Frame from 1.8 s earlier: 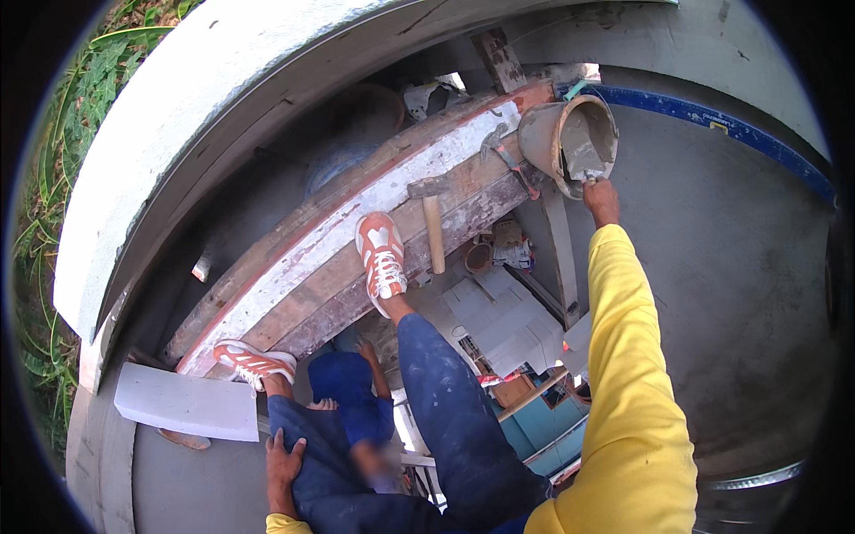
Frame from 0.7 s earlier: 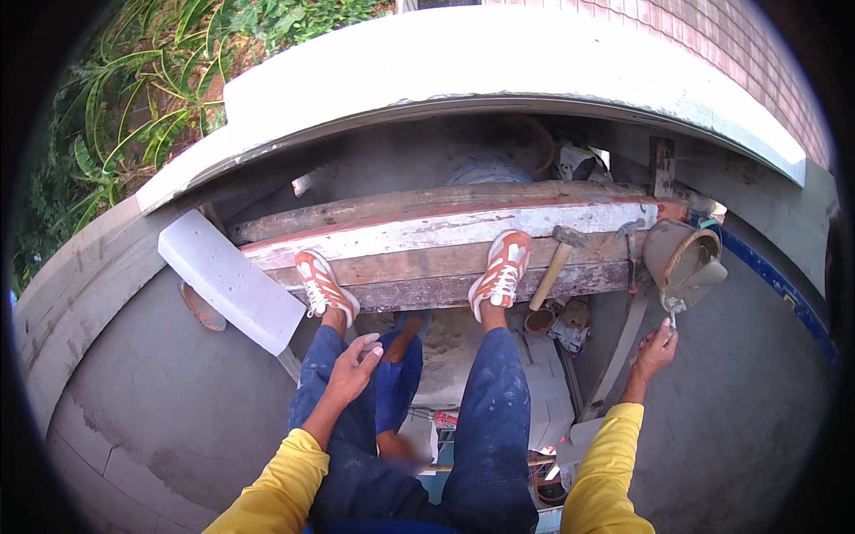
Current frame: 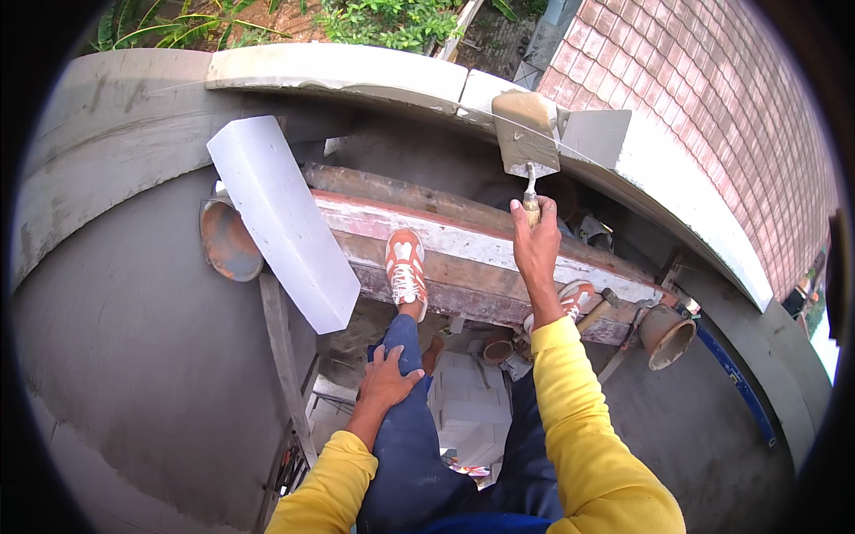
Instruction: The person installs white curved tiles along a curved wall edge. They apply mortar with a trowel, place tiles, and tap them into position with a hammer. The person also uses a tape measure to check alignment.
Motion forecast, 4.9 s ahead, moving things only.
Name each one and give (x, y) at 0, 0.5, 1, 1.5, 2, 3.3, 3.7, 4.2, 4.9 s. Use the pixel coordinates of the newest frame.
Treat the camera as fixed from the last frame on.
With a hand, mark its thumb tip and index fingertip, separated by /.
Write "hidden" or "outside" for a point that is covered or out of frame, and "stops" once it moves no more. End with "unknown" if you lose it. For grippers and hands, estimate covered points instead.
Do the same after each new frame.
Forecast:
metal trowel with wooden handle: (529, 154) (542, 130) (431, 80) (326, 49) (327, 108) (661, 343) (677, 363) (566, 257) (312, 62)
left hand: (422, 374)/(398, 345) (418, 372)/(399, 345) (420, 373)/(400, 348) (420, 372)/(401, 347) (414, 372)/(397, 349) (407, 374)/(380, 342) (419, 372)/(389, 342) (440, 374)/(407, 343) (437, 369)/(410, 341)
right hand: (521, 208)/(537, 201) (540, 200)/(551, 169) (437, 145)/(443, 114) (329, 94)/(336, 76) (323, 141)/(340, 146) (659, 350)/(656, 355) (666, 372)/(656, 375) (575, 300)/(580, 294) (352, 88)/(342, 65)

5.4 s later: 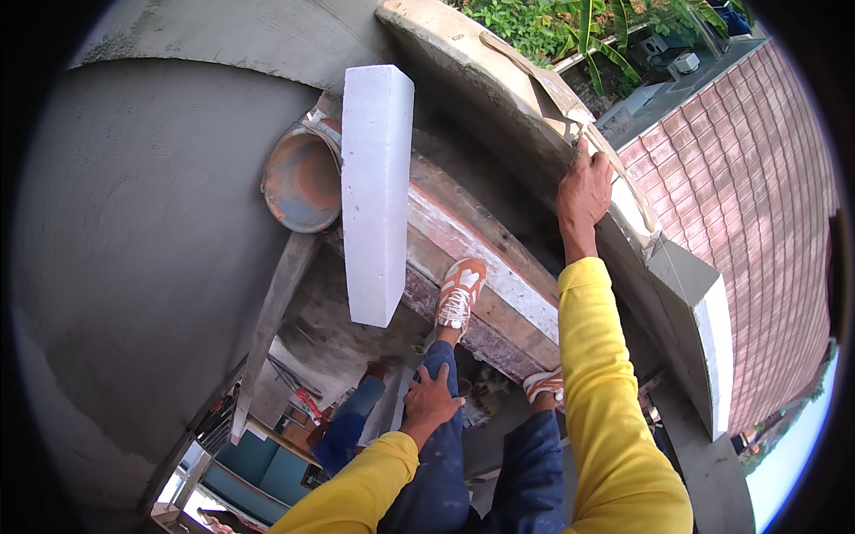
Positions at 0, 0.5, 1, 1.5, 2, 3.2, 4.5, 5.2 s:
metal trowel with wooden handle: (572, 108) (540, 149) (466, 145) (489, 165) (505, 125) (620, 434) (561, 217) (485, 69)
left hand: (459, 401)/(440, 364) (455, 401)/(436, 364) (453, 398)/(434, 364) (455, 399)/(435, 365) (453, 401)/(434, 364) (436, 394)/(421, 358) (464, 403)/(444, 364) (469, 401)/(447, 367)
right hand: (578, 167)/(582, 141) (496, 168)/(517, 172) (456, 161)/(475, 148) (487, 195)/(503, 187) (501, 167)/(512, 173) (615, 438)/(609, 442) (556, 267)/(572, 263) (501, 121)/(512, 99)

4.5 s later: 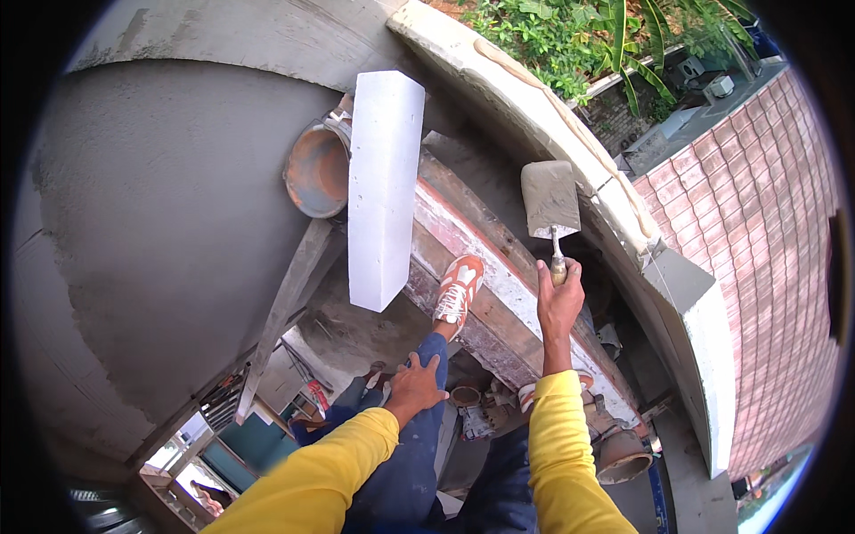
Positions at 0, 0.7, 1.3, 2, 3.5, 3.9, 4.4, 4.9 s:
metal trowel with wooden handle: (553, 216) (478, 73) (480, 75) (640, 262) (621, 459) (607, 478) (621, 449) (600, 278)
left hand: (446, 396)/(433, 355) (450, 394)/(435, 358) (448, 393)/(434, 357) (440, 394)/(430, 356) (420, 385)/(411, 351) (438, 423)/(432, 390) (441, 435)/(431, 401) (430, 424)/(420, 397)
right hand: (545, 265)/(562, 263) (492, 120)/(503, 100) (496, 117)/(507, 97) (611, 299)/(622, 296) (615, 463)/(612, 467) (595, 481)/(589, 482) (597, 461)/(599, 464) (586, 321)/(590, 318)

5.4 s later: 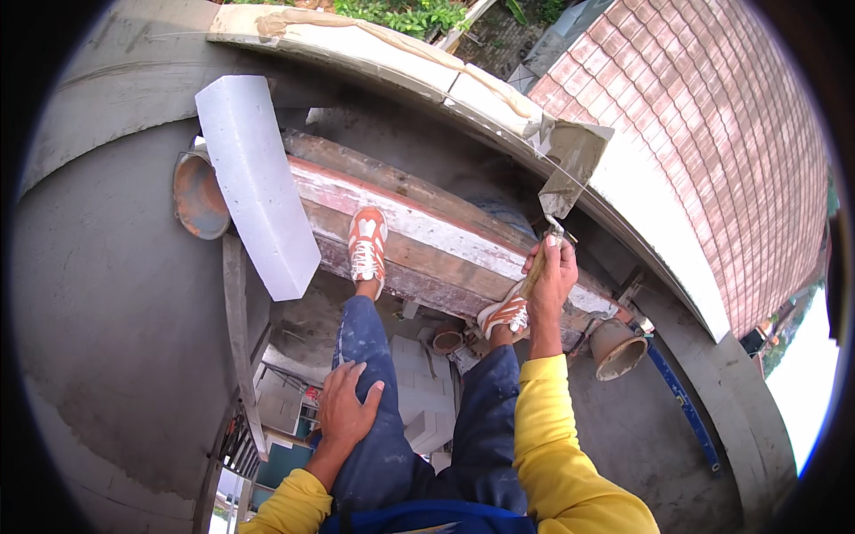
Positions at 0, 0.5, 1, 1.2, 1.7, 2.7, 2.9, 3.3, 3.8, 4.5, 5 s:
metal trowel with wooden handle: (562, 190) (527, 193) (526, 170) (540, 173) (536, 171) (506, 249) (672, 210) (639, 175) (625, 142) (622, 116) (676, 105)
right hand: (551, 238)/(544, 240) (527, 243)/(526, 242) (521, 223)/(519, 228) (523, 225)/(528, 226) (525, 225)/(526, 226) (517, 311)/(541, 299) (638, 281)/(660, 261) (668, 240)/(668, 208) (665, 183)/(664, 194) (641, 96)/(662, 94) (692, 92)/(712, 96)

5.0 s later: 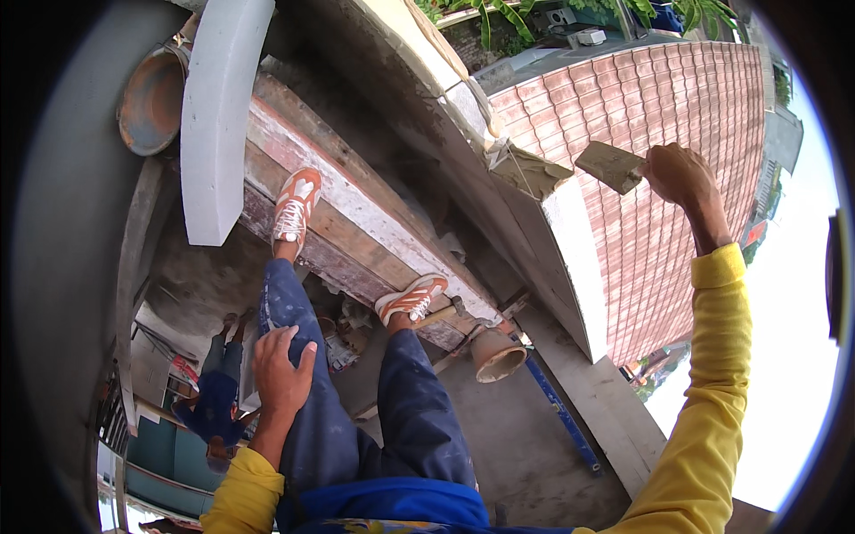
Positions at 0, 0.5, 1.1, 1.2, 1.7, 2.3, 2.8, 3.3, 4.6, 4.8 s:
metal trowel with wooden handle: (620, 170) (597, 239) (502, 386) (500, 385) (490, 377) stops
white concrete block: (218, 113) (218, 113) (218, 113) (218, 113) (218, 113) (218, 113) (218, 113) (224, 106) (280, 269) (314, 279)
left hand: (311, 348)/(294, 328) (302, 345)/(287, 326) (296, 332)/(280, 316) (297, 332)/(281, 315) (324, 344)/(306, 329) (322, 345)/(294, 321) (296, 315)/(274, 296) (238, 193)/(181, 184) (191, 308)/(210, 236) (166, 304)/(246, 207)
right hand: (645, 169)/(657, 175) (616, 279)/(621, 267) (484, 391)/(484, 393) (485, 383)/(483, 385) (479, 364)/(474, 370) (447, 399)/(424, 401) (418, 328)/(415, 298) (225, 76)/(189, 84) (367, 305)/(355, 242) (418, 371)/(448, 295)

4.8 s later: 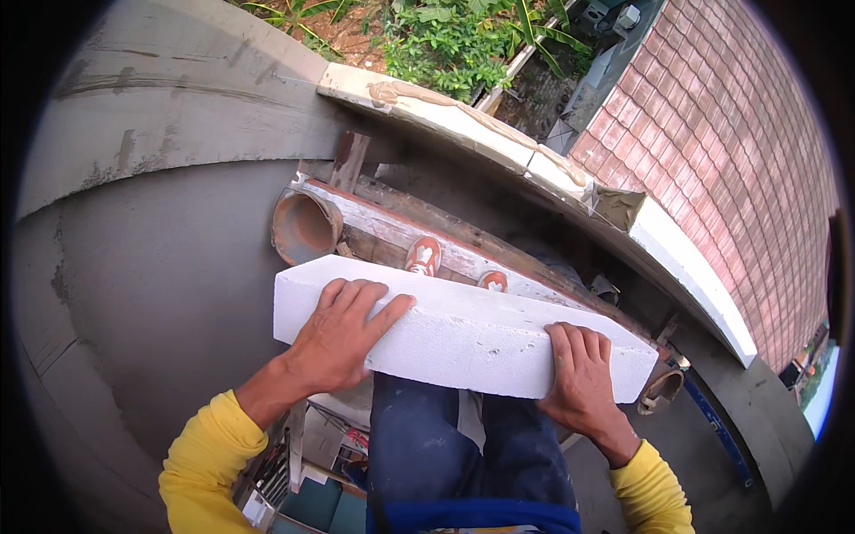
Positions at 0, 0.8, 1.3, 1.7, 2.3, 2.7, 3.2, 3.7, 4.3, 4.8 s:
white concrete block: (462, 334) (480, 59) (482, 108) (483, 117) (484, 128) (483, 129) (509, 137) (502, 122) (497, 85) (506, 125)
left hand: (363, 360)/(409, 298) (352, 37)/outside (411, 93)/(448, 54) (403, 101)/(447, 63) (415, 106)/(456, 71) (419, 109)/(460, 74) (411, 109)/(460, 66) (446, 104)/(444, 59) (464, 96)/(458, 48) (469, 112)/(461, 61)
right hand: (547, 390)/(552, 327) (589, 123)/(596, 61) (556, 155)/(565, 102) (552, 171)/(559, 117) (553, 176)/(564, 122) (550, 177)/(563, 122) (545, 186)/(563, 132) (548, 350)/(554, 354) (571, 356)/(578, 361) (571, 366)/(570, 371)

